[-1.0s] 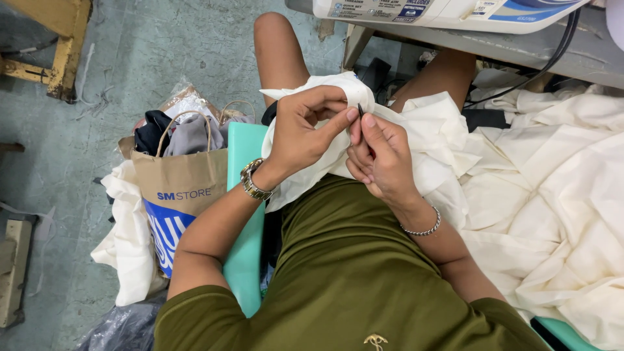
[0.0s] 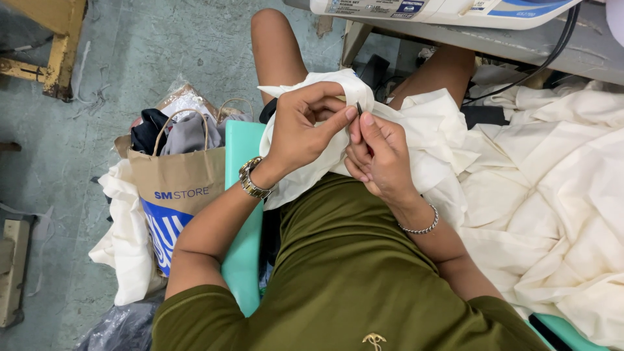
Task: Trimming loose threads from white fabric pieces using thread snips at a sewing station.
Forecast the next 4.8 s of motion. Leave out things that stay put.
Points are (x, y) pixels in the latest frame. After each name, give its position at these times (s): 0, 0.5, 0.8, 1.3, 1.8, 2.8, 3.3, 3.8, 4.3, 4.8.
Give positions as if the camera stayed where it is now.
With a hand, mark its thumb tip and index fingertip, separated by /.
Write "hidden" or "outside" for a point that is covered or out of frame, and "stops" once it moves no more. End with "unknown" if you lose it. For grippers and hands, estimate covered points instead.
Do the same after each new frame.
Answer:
red and black thread snips: (362, 117) (362, 116) (365, 132) (363, 117) (367, 129) (367, 133) (362, 118) (363, 128) (362, 120) (385, 107)
right hand: (370, 112)/(353, 140) (369, 111)/(353, 140) (370, 109)/(350, 139) (369, 111)/(353, 140) (374, 110)/(354, 138) (373, 113)/(357, 143) (370, 112)/(356, 143) (370, 112)/(356, 143) (369, 112)/(355, 141) (376, 106)/(368, 112)

